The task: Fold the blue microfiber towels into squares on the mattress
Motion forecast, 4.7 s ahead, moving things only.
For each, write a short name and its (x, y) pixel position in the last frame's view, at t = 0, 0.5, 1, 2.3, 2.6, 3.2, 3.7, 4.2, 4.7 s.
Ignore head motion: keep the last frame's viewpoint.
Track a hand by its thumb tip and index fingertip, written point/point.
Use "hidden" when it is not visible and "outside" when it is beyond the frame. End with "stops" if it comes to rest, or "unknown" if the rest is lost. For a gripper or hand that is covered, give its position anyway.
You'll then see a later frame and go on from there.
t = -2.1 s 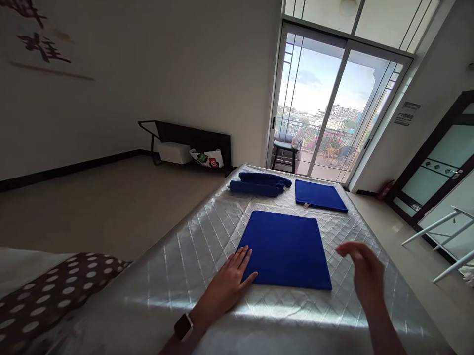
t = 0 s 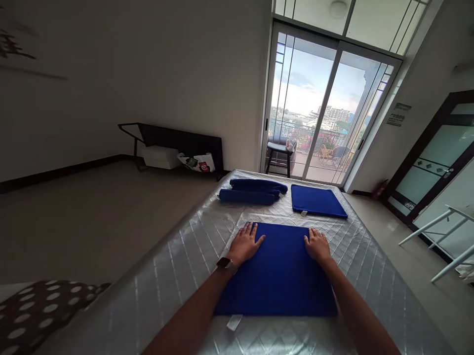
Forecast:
left hand: (263, 235)/(255, 224) (260, 234)/(253, 222) (290, 236)/(286, 226) (259, 230)/(251, 220) (265, 227)/(256, 218) (278, 253)/(276, 240) (255, 250)/(246, 236) (253, 251)/(245, 236) (311, 292)/(311, 267)
right hand: (304, 235)/(308, 227) (304, 234)/(309, 226) (304, 234)/(308, 226) (305, 246)/(310, 236) (305, 246)/(310, 235) (306, 246)/(310, 235) (309, 254)/(313, 241) (310, 289)/(315, 269) (311, 290)/(313, 269)

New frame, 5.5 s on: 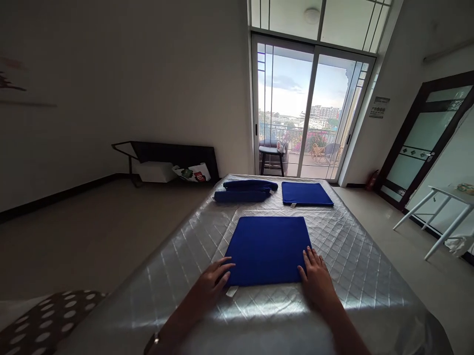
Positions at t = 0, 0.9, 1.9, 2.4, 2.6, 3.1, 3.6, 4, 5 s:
blue microfiber towel: (268, 248) (269, 249) (274, 250) (289, 296) (304, 265) (319, 232) (310, 167) (305, 189) (305, 191)
left hand: (228, 272)/(235, 267) (224, 287)/(228, 284) (202, 279)/(221, 265) (168, 280)/(200, 268) unknown
right hand: (301, 265)/(301, 252) (312, 270)/(306, 274) (331, 259)/(320, 253) (390, 259)/(376, 243) unknown

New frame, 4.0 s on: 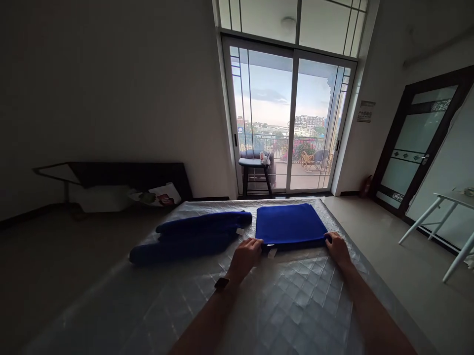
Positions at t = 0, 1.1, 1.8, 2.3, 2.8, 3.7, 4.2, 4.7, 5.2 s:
blue microfiber towel: (183, 249) (183, 249) (181, 250) (193, 244) (195, 271) hidden hidden hidden hidden
left hand: (257, 246)/(264, 245) (261, 252)/(263, 255) (213, 245)/(216, 237) (195, 218)/(194, 218) (232, 231)/(237, 215) unknown
right hand: (327, 239)/(321, 236) (327, 240)/(326, 242) (328, 236)/(326, 235) (329, 237)/(327, 235) (297, 232)/(293, 226) unknown

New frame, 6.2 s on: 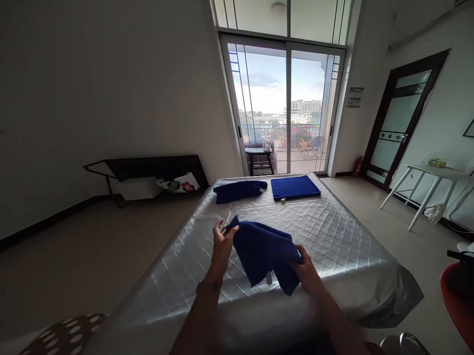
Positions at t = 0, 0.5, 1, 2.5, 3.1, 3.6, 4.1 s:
blue microfiber towel: (267, 252) (273, 253) (277, 261) (258, 246) (263, 209) (268, 232) (267, 244)
left hand: (237, 225)/(230, 219) (257, 273)/(263, 265) (237, 258)/(242, 254) (108, 218)/(124, 216) unknown

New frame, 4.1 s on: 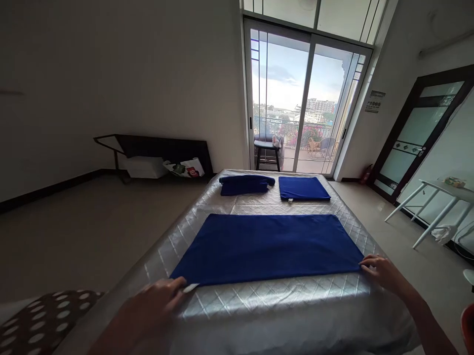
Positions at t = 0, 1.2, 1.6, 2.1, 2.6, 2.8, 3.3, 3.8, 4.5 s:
right hand: (359, 261)/(356, 265) (324, 218)/(328, 212) (262, 222)/(263, 214) (313, 220)/(317, 213) (328, 218)/(333, 213) (314, 215)/(316, 208) (278, 223)/(281, 214) (327, 218)/(333, 213) (263, 243)/(269, 229)

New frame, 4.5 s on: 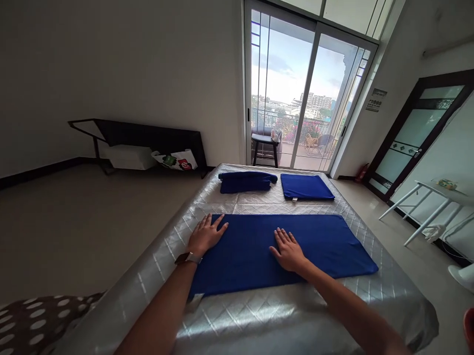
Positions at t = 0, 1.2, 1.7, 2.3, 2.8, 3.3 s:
left hand: (226, 223)/(220, 214) (226, 223)/(221, 213) (226, 222)/(221, 213) (225, 224)/(220, 214) (218, 223)/(210, 214) (220, 222)/(216, 212)
right hand: (270, 246)/(274, 230) (286, 263)/(287, 244) (320, 240)/(322, 230) (317, 223)/(316, 215) (333, 220)/(336, 214) (282, 225)/(282, 214)

